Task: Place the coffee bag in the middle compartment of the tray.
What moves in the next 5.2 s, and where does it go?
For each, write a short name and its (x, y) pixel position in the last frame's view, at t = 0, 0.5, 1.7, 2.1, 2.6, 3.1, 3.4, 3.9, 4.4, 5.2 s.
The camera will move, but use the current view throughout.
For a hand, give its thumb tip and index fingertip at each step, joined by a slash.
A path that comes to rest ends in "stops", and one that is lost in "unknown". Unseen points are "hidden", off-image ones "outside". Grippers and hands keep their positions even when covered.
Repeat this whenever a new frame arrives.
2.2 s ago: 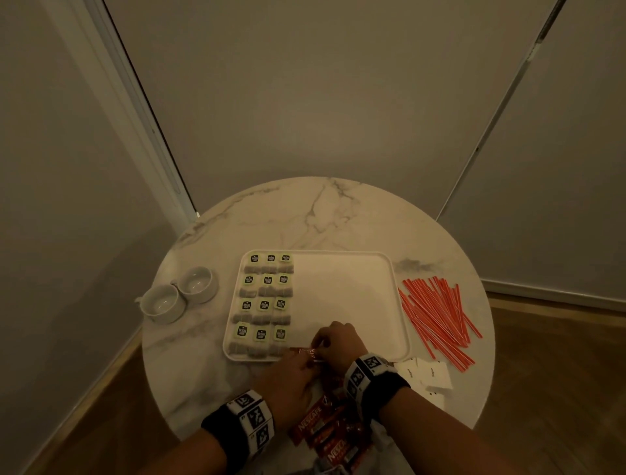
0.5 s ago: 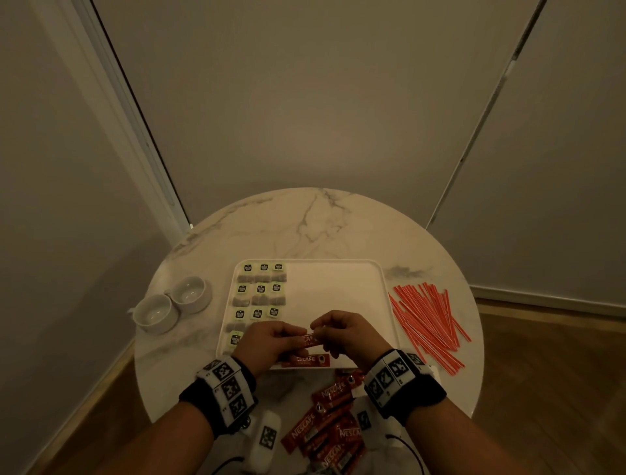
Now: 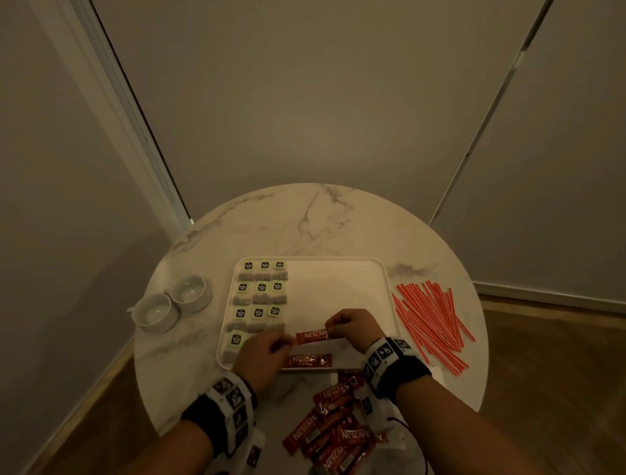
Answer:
red Nescafe coffee sachet: (314, 336) (307, 346) (303, 349) (309, 348) stops
red Nescafe coffee sachet: (304, 431) (304, 431) (304, 431) (304, 431) (315, 399) (312, 348) (316, 345) (313, 336) (313, 334) (312, 323)
left hand: (289, 343)/(295, 339) (301, 386)/(309, 360) (299, 393)/(310, 359) (312, 392)/(311, 385) (302, 408)/(301, 407) (314, 358)/(317, 342) (311, 347)/(312, 342) (296, 338)/(300, 335) (305, 333)/(303, 328) (298, 319)/(300, 320)
right hand: (329, 331)/(326, 327) (311, 340)/(308, 338) (303, 342)/(303, 341) (325, 325)/(324, 325) (329, 382)/(328, 375) (320, 337)/(316, 332) (319, 331)/(316, 332) (332, 328)/(327, 328) (320, 326)/(315, 325) (334, 321)/(319, 310)

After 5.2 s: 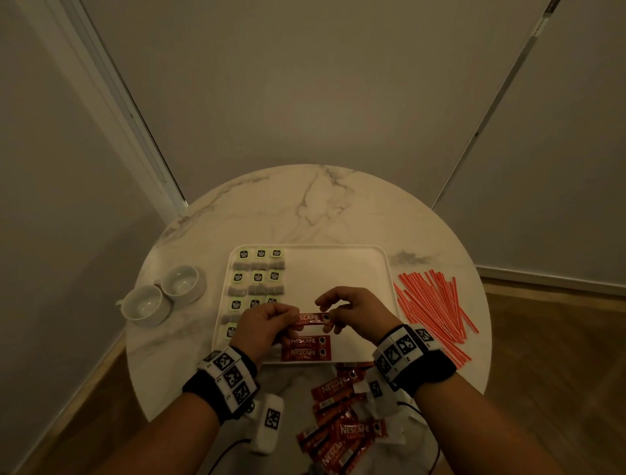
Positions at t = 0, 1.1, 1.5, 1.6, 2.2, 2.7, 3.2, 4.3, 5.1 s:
red Nescafe coffee sachet: (333, 386) (333, 386) (333, 386) (333, 386) (333, 386) (334, 389) (335, 392) (309, 332) (312, 311)
left hand: (295, 314)/(298, 314) (277, 315)/(281, 309) (297, 359)/(294, 357) (297, 371)/(293, 362) (297, 356)/(294, 351) (346, 390)/(336, 376) (332, 392)/(321, 393) (304, 325)/(302, 324) (302, 310)/(303, 310)
right hand: (333, 316)/(318, 305) (308, 319)/(300, 316) (310, 320)/(303, 319) (309, 321)/(302, 318) (304, 324)/(301, 320) (336, 316)/(333, 317) (339, 371)/(336, 360) (315, 330)/(314, 327) (319, 302)/(315, 302)

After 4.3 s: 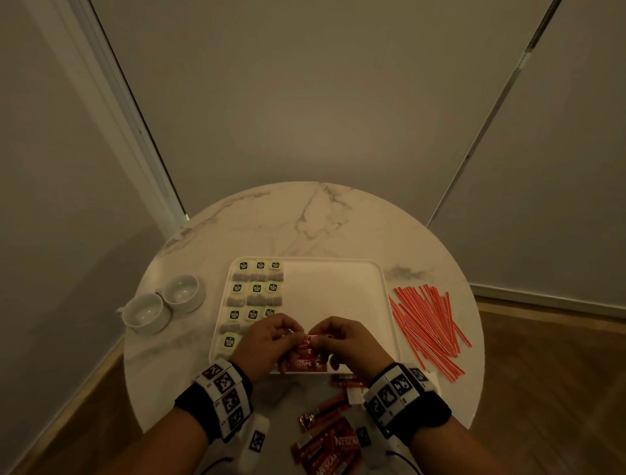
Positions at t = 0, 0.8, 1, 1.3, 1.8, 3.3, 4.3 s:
red Nescafe coffee sachet: (306, 341) (310, 322) (307, 320) (302, 314) (306, 313) (300, 330) (303, 328)
left hand: (301, 334)/(299, 333) (300, 320)/(301, 320) (293, 315)/(298, 315) (272, 310)/(275, 312) (297, 359)/(300, 361) (301, 377)/(306, 365) (314, 393)/(317, 381)
right hand: (311, 339)/(311, 336) (316, 312)/(312, 313) (322, 314)/(314, 314) (324, 310)/(318, 307) (320, 300)/(318, 301) (302, 324)/(301, 321) (348, 390)/(348, 382)

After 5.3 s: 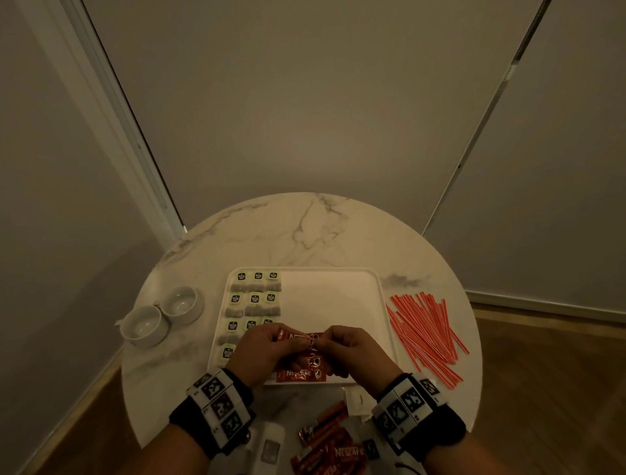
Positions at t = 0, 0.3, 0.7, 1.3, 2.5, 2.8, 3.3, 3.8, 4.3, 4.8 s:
red Nescafe coffee sachet: (304, 339) (302, 338) (304, 322) (304, 315) (297, 328) stops
left hand: (305, 343)/(303, 341) (296, 331)/(297, 334) (260, 321)/(268, 321) (270, 344)/(278, 343) (264, 350)/(269, 339) (265, 357)/(269, 341) (268, 359)/(271, 342) (275, 361)/(281, 346) (330, 434)/(324, 412) (307, 420)/(308, 410)
right hand: (316, 342)/(317, 352) (317, 336)/(313, 341) (326, 322)/(322, 326) (315, 305)/(314, 306) (303, 323)/(299, 322) (303, 323)/(300, 322) (301, 322)/(299, 322) (302, 318)/(301, 313) (342, 452)/(338, 436) (324, 420)/(316, 407)

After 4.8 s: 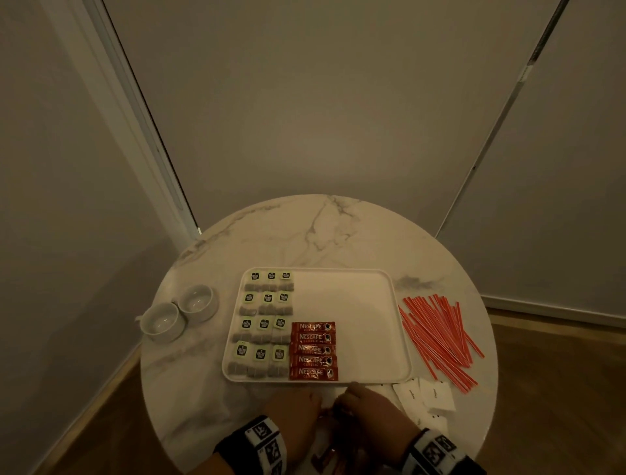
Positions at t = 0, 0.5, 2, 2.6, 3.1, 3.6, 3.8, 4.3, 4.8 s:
red Nescafe coffee sachet: hidden (338, 349) (311, 308) (309, 314) (308, 315) (308, 316) (313, 315) stops
red Nescafe coffee sachet: hidden (302, 296) (246, 291) (247, 301) (247, 303) (247, 303) (252, 303) (298, 297) (313, 291)
red Nescafe coffee sachet: hidden (300, 315) (246, 305) (246, 313) (246, 316) (246, 317) (250, 318) (286, 307) (273, 293)
left hand: (319, 418)/(320, 408) (321, 321)/(322, 323) (268, 306)/(274, 310) (265, 319)/(272, 322) (263, 320)/(271, 324) (263, 324)/(272, 325) (266, 321)/(275, 325) (304, 319)/(312, 319) (297, 289)/(304, 294)
right hand: (336, 418)/(328, 405) (322, 330)/(331, 308) (315, 306)/(312, 304) (313, 310)/(308, 309) (310, 311)/(307, 310) (307, 314)/(305, 311) (309, 303)/(311, 302) (302, 285)/(298, 287) (323, 284)/(324, 276)

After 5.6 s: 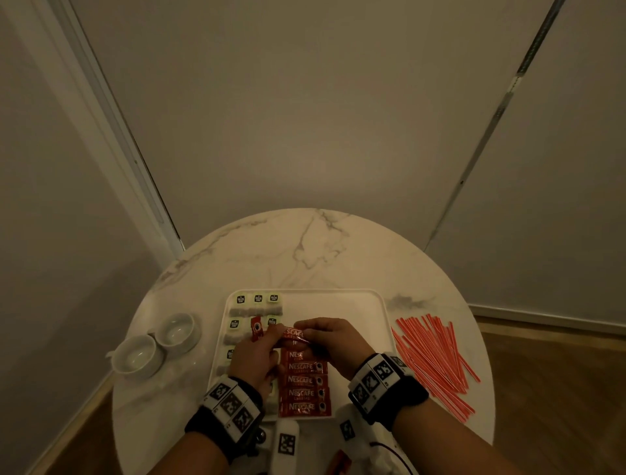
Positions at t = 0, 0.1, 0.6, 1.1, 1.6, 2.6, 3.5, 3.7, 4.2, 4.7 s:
red Nescafe coffee sachet: (257, 328) (255, 328) (264, 317) (251, 324) (238, 333) (261, 328) (304, 334) (299, 332) (298, 323) (302, 311)
left hand: (282, 326)/(284, 333) (277, 325)/(279, 334) (279, 317)/(287, 324) (266, 319)/(275, 330) (258, 338)/(266, 335) (272, 350)/(275, 338) (295, 331)/(296, 331) (295, 335)/(296, 334) (282, 320)/(285, 317) (261, 309)/(267, 308)
right hand: (303, 335)/(294, 329) (306, 335)/(295, 328) (299, 314)/(296, 311) (297, 317)/(291, 315) (304, 326)/(299, 325) (293, 317)/(293, 308) (309, 326)/(306, 333) (303, 331)/(302, 335) (318, 318)/(302, 315) (301, 311)/(298, 307)

